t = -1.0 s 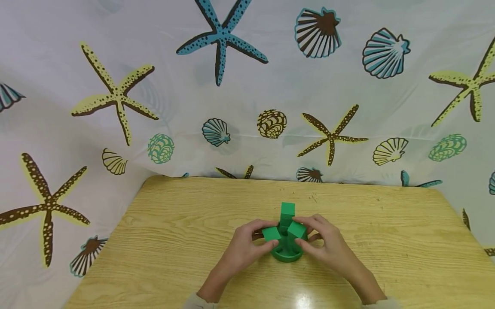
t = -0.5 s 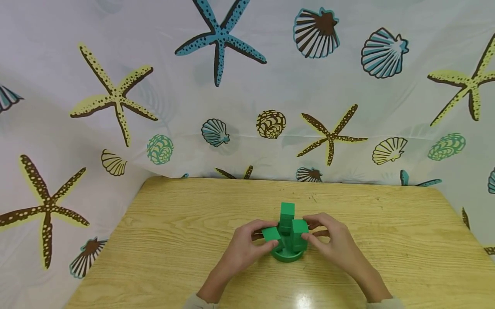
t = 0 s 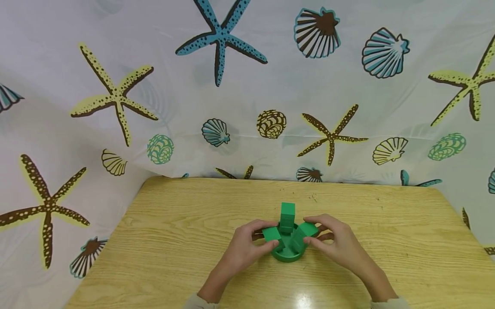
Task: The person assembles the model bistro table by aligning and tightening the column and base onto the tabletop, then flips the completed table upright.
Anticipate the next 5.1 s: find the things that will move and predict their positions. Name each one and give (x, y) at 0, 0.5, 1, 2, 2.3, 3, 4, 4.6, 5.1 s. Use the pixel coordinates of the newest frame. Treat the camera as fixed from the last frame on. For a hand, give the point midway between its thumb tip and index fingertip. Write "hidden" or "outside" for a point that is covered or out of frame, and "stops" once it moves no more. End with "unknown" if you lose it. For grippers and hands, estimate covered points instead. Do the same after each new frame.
green round model table: (288, 248) (288, 248) (288, 247) (287, 248) (288, 247) (289, 245) (291, 227) (291, 220) (292, 221)
green block table leg: (304, 235) (304, 238) (303, 240) (304, 240) (304, 240) (305, 239) (307, 212) (306, 198) (304, 199)
left hand: (262, 224) (262, 224) (263, 225) (263, 224) (263, 225) (263, 228) (262, 211) stops
right hand: (286, 222) (288, 226) (285, 229) (283, 229) (284, 228) (281, 231) (284, 222) (286, 214) (288, 210)

